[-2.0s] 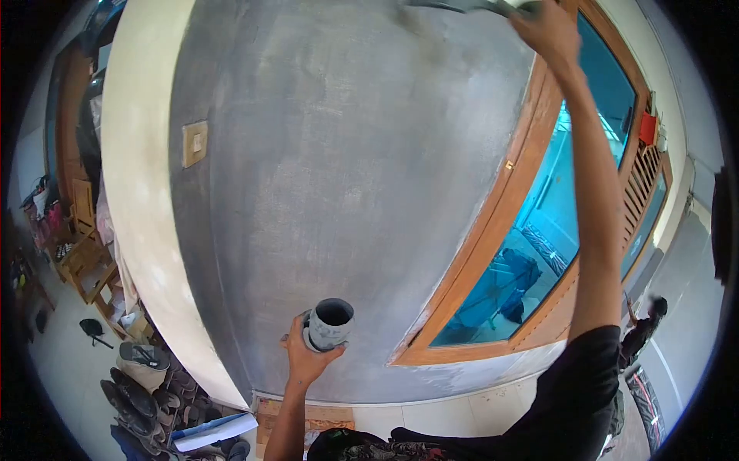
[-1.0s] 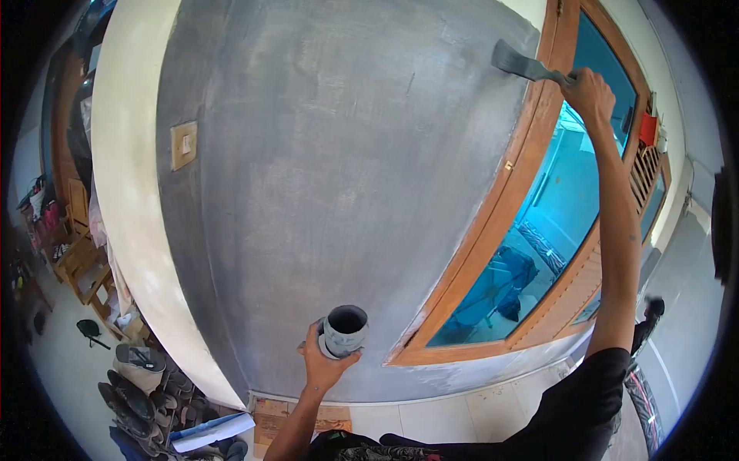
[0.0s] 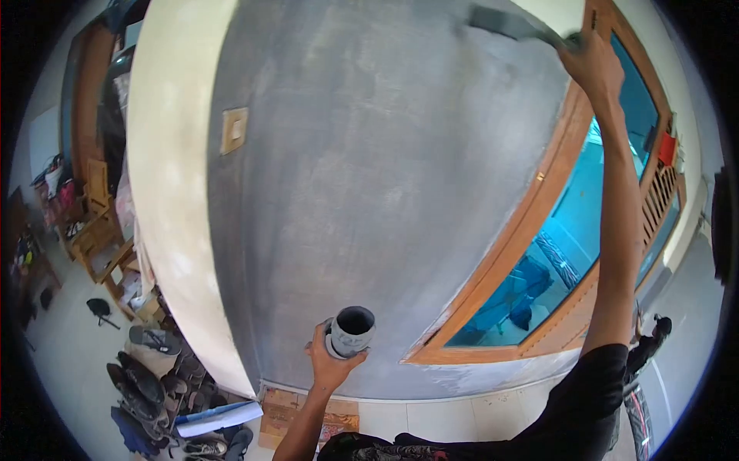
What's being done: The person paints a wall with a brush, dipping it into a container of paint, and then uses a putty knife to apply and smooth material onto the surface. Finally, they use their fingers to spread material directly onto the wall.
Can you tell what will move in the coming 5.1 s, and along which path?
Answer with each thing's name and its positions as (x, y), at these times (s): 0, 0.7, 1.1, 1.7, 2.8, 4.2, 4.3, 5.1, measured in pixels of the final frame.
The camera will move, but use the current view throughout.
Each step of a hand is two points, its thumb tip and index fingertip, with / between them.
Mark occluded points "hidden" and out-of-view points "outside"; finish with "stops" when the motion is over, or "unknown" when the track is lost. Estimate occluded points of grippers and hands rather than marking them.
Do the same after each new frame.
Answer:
gray paint container: (350, 331) (291, 333) (303, 330) (305, 350) (324, 353) (305, 421) (304, 420) (256, 351)
gray paintbrush: (522, 28) (482, 54) (567, 94) (337, 33) (311, 47) (393, 396) (396, 380) (301, 96)
left hand: (364, 352)/(335, 323) (311, 351)/(275, 330) (323, 350)/(293, 325) (328, 366)/(293, 346) (343, 369)/(310, 346) (327, 433)/(292, 417) (324, 432)/(290, 417) (272, 369)/(244, 345)
right hand: (547, 39)/(568, 38) (507, 56)/(535, 56) (578, 101)/(602, 106) (366, 20)/(375, 17) (339, 37)/(356, 33) (398, 417)/(399, 406) (413, 401)/(413, 392) (315, 106)/(329, 95)

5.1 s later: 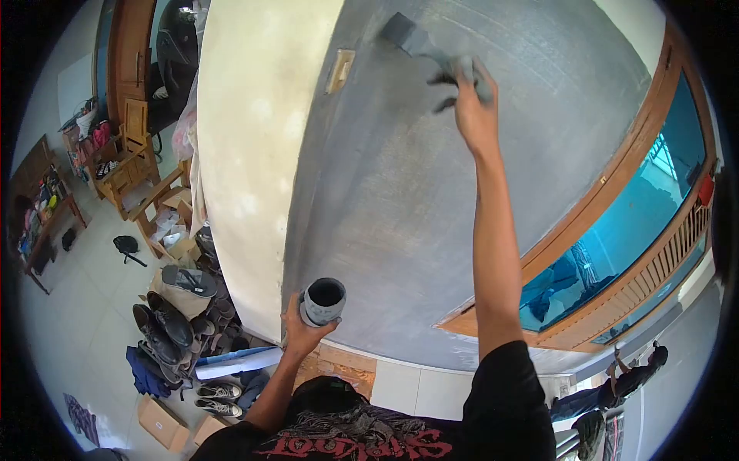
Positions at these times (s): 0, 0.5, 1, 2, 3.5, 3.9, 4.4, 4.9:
gray paint container: (322, 302) (308, 277) (324, 277) (315, 276) (309, 287) (315, 290) (359, 305) (399, 314)
gray paintbrush: (434, 54) (414, 39) (406, 36) outside (397, 54) (412, 43) (593, 159) (554, 97)
left hand: (337, 322)/(310, 294) (322, 297)/(300, 269) (333, 298)/(316, 267) (326, 299)/(306, 266) (321, 308)/(299, 276) (328, 312)/(307, 279) (366, 325)/(350, 295) (409, 334)/(391, 305)
right hand: (453, 69)/(458, 61) (421, 39)/(416, 41) (408, 35)/(401, 34) outside (406, 52)/(398, 55) (414, 47)/(414, 45) (599, 162)/(592, 159) (558, 107)/(556, 95)

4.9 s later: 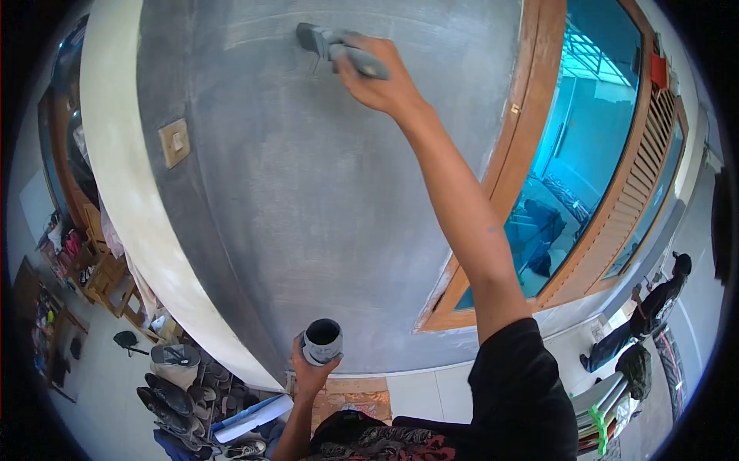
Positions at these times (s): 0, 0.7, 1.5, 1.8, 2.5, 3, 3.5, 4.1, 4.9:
gray paint container: (322, 341) (325, 342) (291, 348) (299, 352) (291, 351) (268, 354) (249, 347) (251, 352) (271, 346)
gray paintbrush: (338, 50) (387, 33) (484, 59) (325, 14) (496, 50) (189, 31) outside outside outside
left hand: (340, 359)/(311, 334) (342, 359)/(313, 336) (306, 365)/(280, 344) (316, 369)/(288, 345) (307, 368)/(281, 345) (285, 370)/(256, 345) (264, 364)/(237, 337) (267, 371)/(242, 342) (288, 364)/(260, 337)
right hand: (346, 57)/(344, 45) (386, 28)/(378, 29) (483, 51)/(478, 53) (320, 9)/(324, 8) (496, 43)/(493, 43) (188, 23)/(188, 31) outside outside outside

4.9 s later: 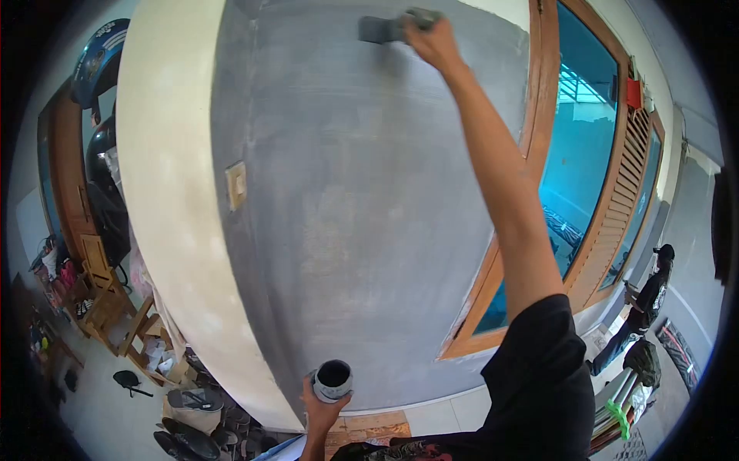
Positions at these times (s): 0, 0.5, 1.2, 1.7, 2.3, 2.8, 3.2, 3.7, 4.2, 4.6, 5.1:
gray paint container: (333, 380) (381, 366) (326, 389) (301, 383) (309, 378) (311, 380) (313, 377) (314, 375) (313, 376) stops
gray paintbrush: (400, 27) (545, 61) outside outside outside (281, 0) outside outside outside (278, 10) (273, 25)
left hand: (351, 395)/(320, 374) (398, 378)/(368, 359) (348, 401)/(313, 387) (321, 396)/(288, 380) (330, 390)/(296, 374) (333, 390)/(296, 376) (336, 387)/(299, 373) (335, 386)/(299, 371) (335, 387)/(298, 373) stops
right hand: (399, 19)/(405, 21) (543, 53)/(538, 51) outside outside outside outside/(287, 2) outside outside outside (274, 9)/(266, 21) (274, 22)/(263, 30)

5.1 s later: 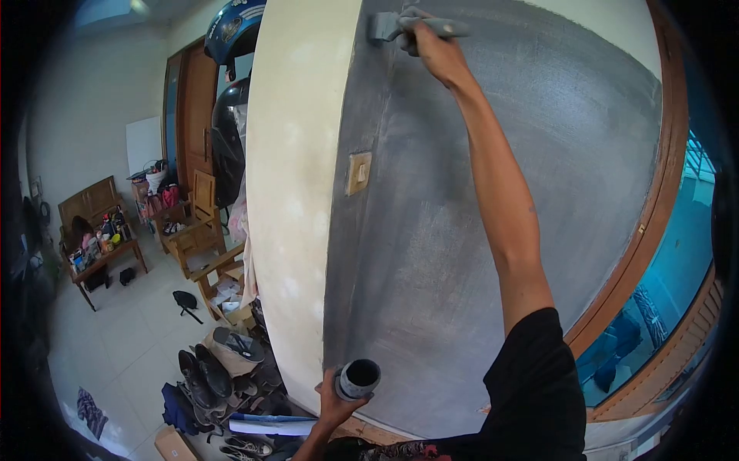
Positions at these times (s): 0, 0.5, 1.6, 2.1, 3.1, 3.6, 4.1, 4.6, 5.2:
gray paint container: (357, 379) (358, 380) (360, 379) (358, 380) (369, 378) (377, 378) (373, 380) stops
gray paintbrush: (412, 25) (413, 35) (429, 31) (429, 57) (430, 51) (433, 71) (418, 75) (424, 75) (441, 93)
left hand: (371, 398)/(345, 370) (374, 399)/(343, 371) (374, 397)/(345, 369) (375, 397)/(346, 370) (383, 394)/(358, 367) (390, 396)/(365, 367) (388, 397)/(361, 369) stops
right hand: (413, 23)/(403, 29) (416, 29)/(403, 31) (436, 26)/(412, 25) (426, 53)/(409, 58) (422, 53)/(406, 54) (433, 69)/(415, 66) (419, 73)/(401, 61) (421, 73)/(404, 60) (431, 93)/(412, 86)

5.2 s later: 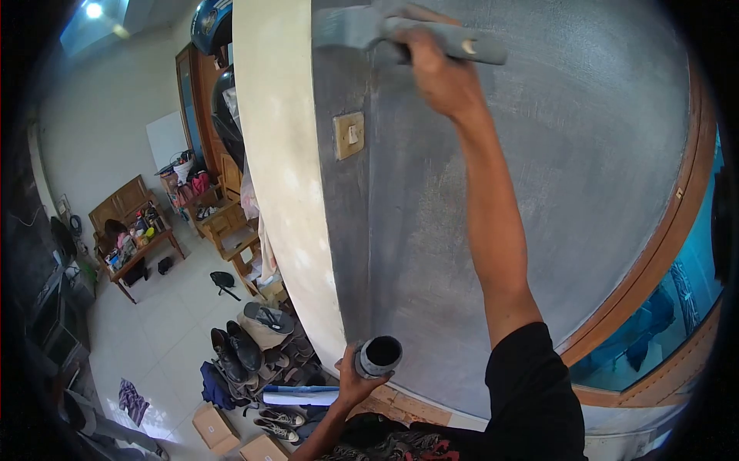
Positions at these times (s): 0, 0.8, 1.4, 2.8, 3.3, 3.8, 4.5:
gray paint container: (378, 356) (377, 357) (379, 356) (403, 356) (425, 378) (405, 376) (390, 367)
gray paintbrush: (401, 31) (364, 59) (363, 58) (452, 309) (501, 366) (478, 366) (453, 355)
left hand: (392, 377)/(366, 345) (392, 375)/(365, 346) (393, 375)/(367, 345) (417, 373)/(397, 347) (438, 394)/(417, 371) (417, 393)/(399, 367) (400, 384)/(382, 358)
right hand: (383, 32)/(369, 31) (356, 57)/(355, 59) (359, 56)/(354, 49) (448, 320)/(452, 306) (494, 374)/(502, 364) (472, 371)/(475, 358) (452, 350)/(466, 343)

